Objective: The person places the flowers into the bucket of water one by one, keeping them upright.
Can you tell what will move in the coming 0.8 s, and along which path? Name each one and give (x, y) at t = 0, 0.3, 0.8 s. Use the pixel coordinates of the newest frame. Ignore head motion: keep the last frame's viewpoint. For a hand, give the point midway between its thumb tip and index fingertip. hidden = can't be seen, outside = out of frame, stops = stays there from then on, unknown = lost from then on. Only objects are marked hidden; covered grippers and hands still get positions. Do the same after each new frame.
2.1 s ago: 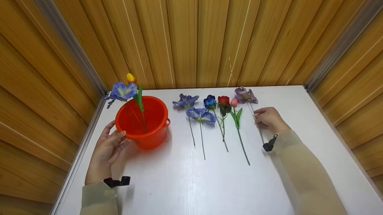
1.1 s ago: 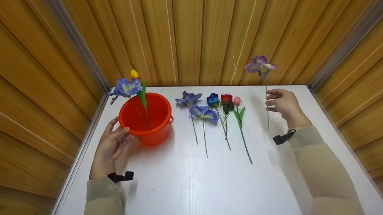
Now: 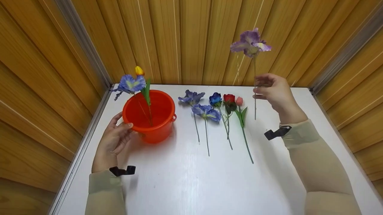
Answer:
purple iris flower: (251, 47) (237, 42) (214, 40)
right hand: (257, 86) (243, 83) (221, 83)

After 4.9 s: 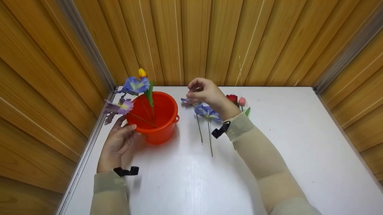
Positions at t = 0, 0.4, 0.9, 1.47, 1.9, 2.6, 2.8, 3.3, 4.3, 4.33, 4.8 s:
pink tulip: (245, 112) (245, 112) (245, 112) (245, 112) (245, 112) (246, 118) (246, 118) (247, 118) (260, 106) (261, 106) (265, 96)
right hand: (190, 95) (211, 101) (235, 111) (249, 124) (250, 128) (249, 129) (250, 129) (252, 128) (263, 117) (263, 117) (266, 108)

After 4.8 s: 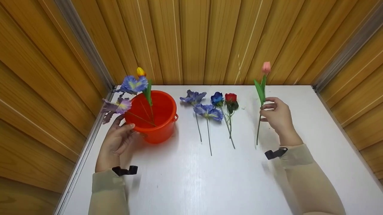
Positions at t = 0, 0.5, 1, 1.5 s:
pink tulip: (262, 94) (259, 83) (246, 79) (225, 80)
right hand: (265, 106) (261, 98) (249, 95) (229, 96)

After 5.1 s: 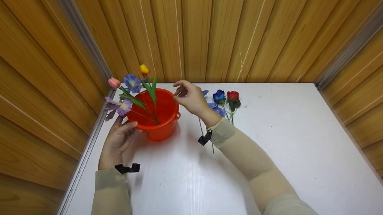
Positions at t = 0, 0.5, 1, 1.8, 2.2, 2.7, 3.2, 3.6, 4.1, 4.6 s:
red rose: (233, 102) (233, 102) (233, 102) (233, 102) (233, 102) (236, 102) (238, 101) (238, 98) (245, 91) (253, 80)
right hand: (177, 94) (197, 95) (217, 100) (239, 110) (238, 114) (237, 116) (239, 118) (241, 115) (245, 108) (251, 100)

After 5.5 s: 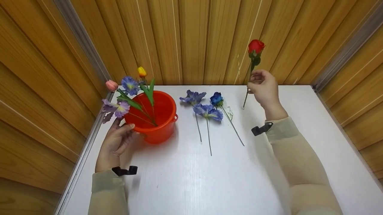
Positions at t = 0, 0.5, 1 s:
red rose: (255, 57) (242, 56) (215, 62)
right hand: (253, 81) (240, 80) (216, 87)

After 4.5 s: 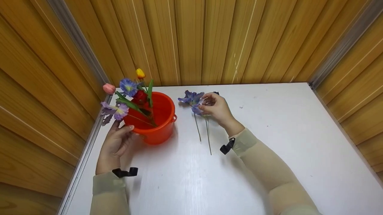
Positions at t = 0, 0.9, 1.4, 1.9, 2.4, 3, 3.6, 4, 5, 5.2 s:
blue rose: (216, 94) (216, 94) (216, 94) (218, 100) (217, 101) (219, 96) (229, 80) (232, 71) (222, 53) (210, 56)
right hand: (203, 105) (234, 115) (233, 120) (234, 121) (234, 121) (235, 119) (242, 107) (244, 100) (230, 88) (220, 91)

